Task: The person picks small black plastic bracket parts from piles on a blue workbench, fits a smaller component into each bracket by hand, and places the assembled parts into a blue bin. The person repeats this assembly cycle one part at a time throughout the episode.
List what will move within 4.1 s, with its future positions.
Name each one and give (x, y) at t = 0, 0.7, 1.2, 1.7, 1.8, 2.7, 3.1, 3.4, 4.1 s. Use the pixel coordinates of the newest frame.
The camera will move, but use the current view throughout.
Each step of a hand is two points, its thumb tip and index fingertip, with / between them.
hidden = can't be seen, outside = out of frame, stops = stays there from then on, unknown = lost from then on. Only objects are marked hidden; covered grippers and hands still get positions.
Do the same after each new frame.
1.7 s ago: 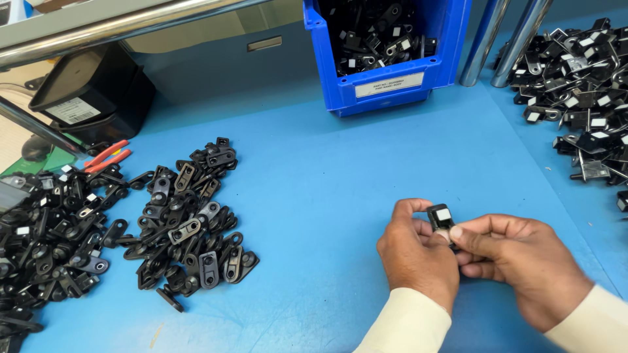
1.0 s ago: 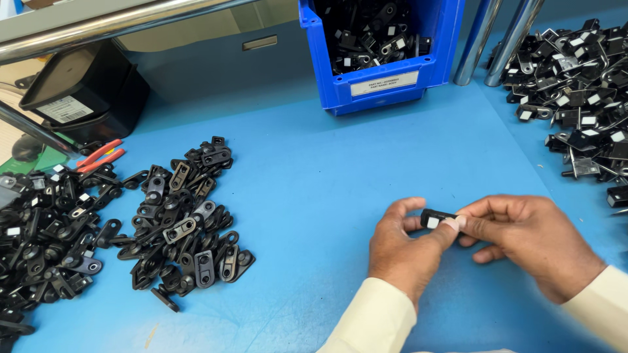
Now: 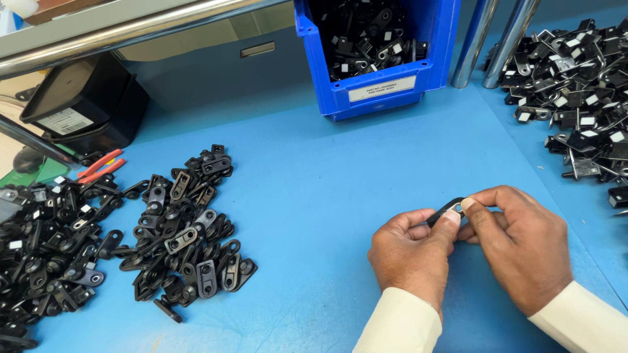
black bracket with fitted switch component: (446, 213) (440, 213) (423, 216) (441, 209) (436, 205) (441, 214) (396, 177) hidden hidden
black oval plastic bracket: (217, 165) (217, 165) (217, 165) (217, 165) (217, 165) (217, 165) (217, 165) (217, 165) (261, 159)
left hand: (451, 213)/(435, 215) (443, 214)/(427, 215) (419, 212)/(406, 217) (442, 209)/(429, 210) (439, 207)/(423, 207) (441, 227)/(432, 208) (403, 248)/(381, 227) (226, 212)/(229, 211) (268, 168)/(261, 155)
right hand: (469, 206)/(466, 205) (459, 217)/(453, 224) (479, 200)/(478, 207) (461, 205)/(451, 213) (461, 202)/(452, 210) (466, 202)/(458, 205) (411, 158)/(404, 163) (409, 142)/(404, 142) (528, 112)/(516, 84)

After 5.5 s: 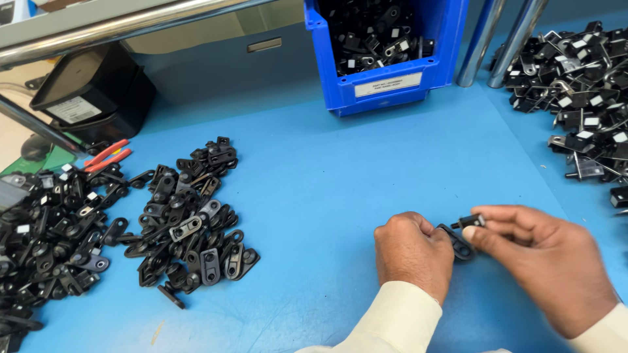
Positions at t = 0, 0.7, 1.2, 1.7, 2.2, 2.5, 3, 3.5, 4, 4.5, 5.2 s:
black oval plastic bracket: (455, 242) (451, 238) (456, 236) (446, 230) (447, 236) (461, 235) (448, 231) (449, 229) (429, 214) (441, 210) (455, 222)
black switch component with metal tab: (471, 222) (463, 243) (462, 229) (451, 230) (451, 227) (461, 226) (450, 226) (447, 223) (424, 211) (434, 209) (451, 225)
left hand: (435, 231)/(435, 241) (439, 233)/(438, 238) (456, 245)/(447, 233) (444, 244)/(433, 230) (445, 242)/(436, 221) (468, 246)/(450, 217) (451, 242)/(440, 217) (456, 239)/(443, 212) (443, 220)/(420, 204) (449, 216)/(424, 203) (464, 220)/(448, 210)
right hand: (478, 237)/(475, 218) (464, 257)/(455, 229) (467, 232)/(463, 221) (468, 223)/(459, 224) (471, 222)/(467, 235) (475, 224)/(471, 243) (470, 229)/(462, 231) (465, 238)/(460, 246) (468, 244)/(464, 223) (466, 225)/(454, 220) (482, 219)/(474, 227)

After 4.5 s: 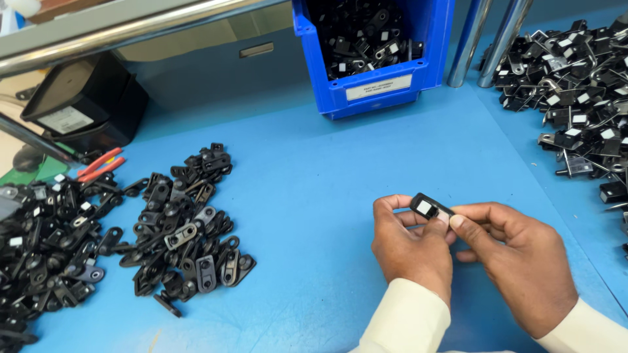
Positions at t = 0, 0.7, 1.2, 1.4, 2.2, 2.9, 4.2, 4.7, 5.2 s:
black oval plastic bracket: (433, 210) (447, 221) (446, 215) (433, 219) (437, 217) (354, 26) hidden hidden hidden
black switch component with metal tab: (427, 209) (444, 224) (449, 216) (438, 219) (438, 216) (341, 26) hidden hidden hidden
black oval plastic bracket: (181, 236) (181, 236) (181, 236) (181, 236) (181, 236) (181, 236) (284, 205) (396, 235) (400, 239)
black switch component with metal tab: (577, 164) (577, 164) (577, 164) (577, 164) (577, 164) hidden (547, 122) (495, 193) (501, 201)
left hand: (441, 216)/(416, 203) (456, 218)/(440, 210) (442, 210)/(433, 214) (441, 215)/(424, 216) (428, 216)/(426, 214) (360, 237)/(358, 229) (279, 195)/(282, 195) (366, 212)/(367, 222) (387, 238)/(383, 235)
right hand: (458, 224)/(447, 219) (474, 217)/(467, 225) (467, 210)/(456, 227) (447, 217)/(444, 230) (450, 207)/(445, 214) (405, 37)/(403, 28) (535, 121)/(538, 103) (501, 200)/(490, 182) (504, 215)/(509, 195)

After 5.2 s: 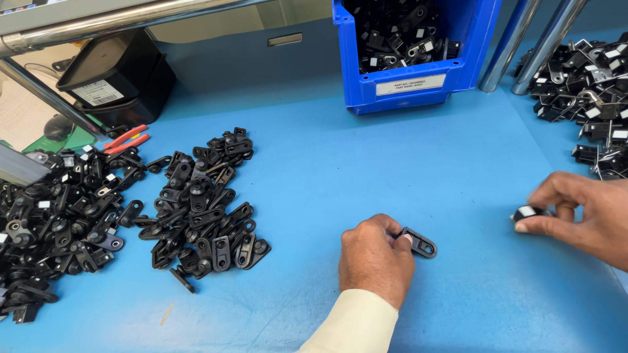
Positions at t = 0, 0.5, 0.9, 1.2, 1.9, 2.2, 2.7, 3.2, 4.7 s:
black oval plastic bracket: (418, 243) (421, 244) (462, 244) (468, 245) (476, 245) (473, 235) (471, 249) (470, 247) (455, 238)
black switch component with metal tab: (528, 215) (523, 230) (493, 233) (481, 237) (481, 242) (480, 233) (475, 243) (475, 243) (457, 229)
left hand: (405, 241)/(400, 237) (403, 238)/(399, 238) (439, 235)/(438, 233) (454, 242)/(456, 250) (468, 255)/(461, 249) (472, 252)/(466, 242) (474, 250)/(454, 225) (451, 243)/(429, 223) (463, 246)/(448, 224)
right hand: (529, 230)/(536, 210) (523, 243)/(524, 222) (496, 247)/(497, 226) (485, 251)/(492, 230) (482, 256)/(480, 235) (481, 245)/(480, 230) (489, 237)/(483, 233) (476, 242)/(471, 231) (476, 229)/(471, 243)

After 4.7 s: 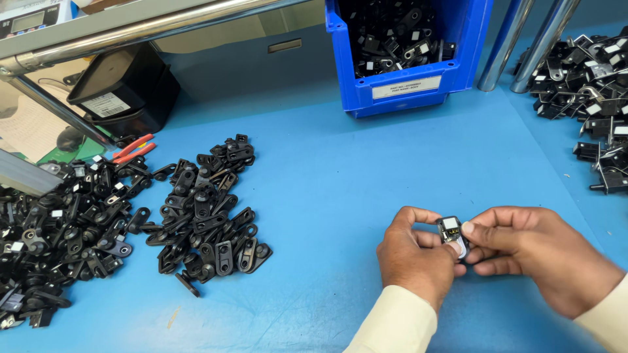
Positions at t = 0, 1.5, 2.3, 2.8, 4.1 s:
black oval plastic bracket: (452, 237) (447, 236) (447, 230) (448, 232) (462, 229)
black switch component with metal tab: (451, 228) (454, 236) (452, 228) (454, 231) (466, 225)
left hand: (458, 245)/(443, 223) (444, 235)/(435, 224) (448, 235)/(438, 237) (448, 237)/(435, 233) (470, 232)/(452, 234)
right hand: (473, 228)/(470, 242) (474, 231)/(470, 239) (473, 226)/(463, 221) (474, 233)/(481, 215) (484, 239)/(476, 248)

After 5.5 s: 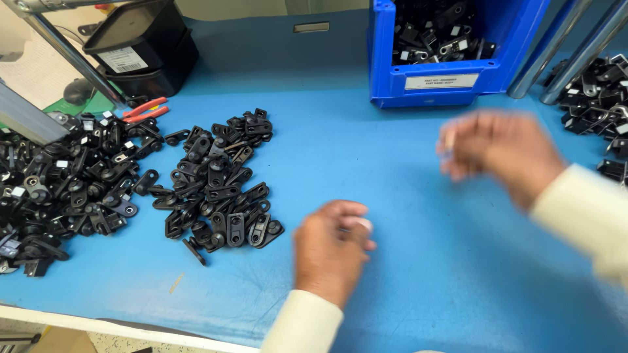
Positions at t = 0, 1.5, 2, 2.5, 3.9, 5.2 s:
black oval plastic bracket: hidden (451, 258) (468, 269) (460, 266) (488, 261) (496, 265)
black switch component with metal tab: hidden outside (559, 227) (526, 226) (506, 263) (510, 260)
left hand: (363, 224)/(363, 214) (436, 252)/(421, 232) (454, 253)/(443, 254) (447, 256)/(438, 243) (491, 268)/(476, 275) (504, 271)/(481, 243)
right hand: (453, 143)/(448, 142) (598, 212)/(604, 185) (556, 248)/(545, 220) (520, 235)/(515, 211) (505, 276)/(515, 251) (513, 257)/(505, 251)

